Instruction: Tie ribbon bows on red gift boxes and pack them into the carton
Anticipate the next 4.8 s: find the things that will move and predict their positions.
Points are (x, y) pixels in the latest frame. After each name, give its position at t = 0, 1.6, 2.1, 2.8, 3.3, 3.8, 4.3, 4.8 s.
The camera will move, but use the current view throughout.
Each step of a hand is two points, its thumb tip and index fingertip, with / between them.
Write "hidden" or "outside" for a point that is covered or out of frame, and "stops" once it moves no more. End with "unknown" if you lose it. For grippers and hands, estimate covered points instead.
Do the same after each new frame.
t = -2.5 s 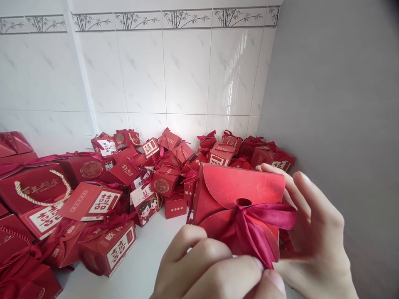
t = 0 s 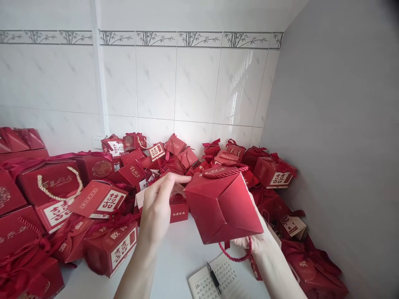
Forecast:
red gift box with ribbon bow and cord handles: (223, 205) (222, 205) (233, 189) (233, 192) (233, 196) (221, 207) (222, 208) (222, 203)
left hand: (175, 175)/(189, 178) (196, 182)/(192, 187) (197, 186)/(203, 162) (201, 189)/(204, 163) (199, 189)/(201, 167) (180, 180)/(188, 182) (183, 182)/(189, 183) (207, 192)/(190, 177)
right hand: (237, 187)/(230, 204) (234, 187)/(221, 201) (230, 190)/(216, 187) (235, 187)/(214, 190) (237, 186)/(217, 192) (233, 187)/(210, 200) (231, 187)/(213, 204) (230, 185)/(206, 195)

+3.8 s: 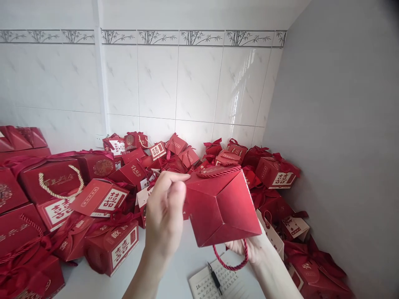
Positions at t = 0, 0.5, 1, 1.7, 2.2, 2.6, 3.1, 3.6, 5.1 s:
red gift box with ribbon bow and cord handles: (223, 207) (223, 208) (224, 204) (233, 191) (235, 194) (222, 206) (217, 209) (219, 200) outside
left hand: (181, 179)/(190, 181) (185, 181)/(190, 183) (209, 191)/(192, 176) (194, 184)/(202, 161) (197, 189)/(201, 162) (196, 183)/(190, 181) (172, 174)/(186, 183) (200, 186)/(196, 178) unknown
right hand: (235, 187)/(211, 200) (233, 187)/(215, 204) (233, 185)/(208, 194) (228, 190)/(213, 189) (230, 191)/(213, 191) (234, 187)/(209, 202) (230, 189)/(218, 209) (219, 225)/(231, 182) outside

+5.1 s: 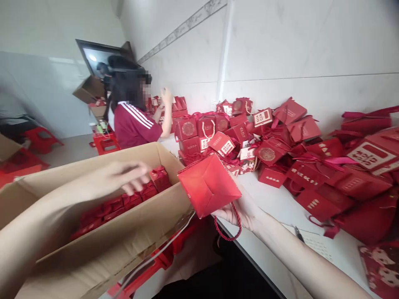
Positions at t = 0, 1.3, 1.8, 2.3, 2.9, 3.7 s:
red gift box with ribbon bow and cord handles: (209, 185) (138, 188) (139, 180) hidden hidden hidden
black pen with clear barrel: (299, 235) (299, 235) (299, 235) (299, 235) (363, 248) (373, 281)
left hand: (150, 174)/(151, 180) (139, 192)/(132, 180) (143, 180)/(140, 173) (210, 147)/(210, 145) (306, 228)/(306, 227) (306, 236)/(308, 232)

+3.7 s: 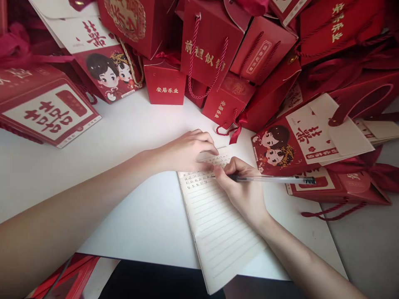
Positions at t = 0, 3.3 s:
black pen with clear barrel: (265, 179) (233, 174)
left hand: (214, 167)/(215, 158) (193, 150)/(203, 151)

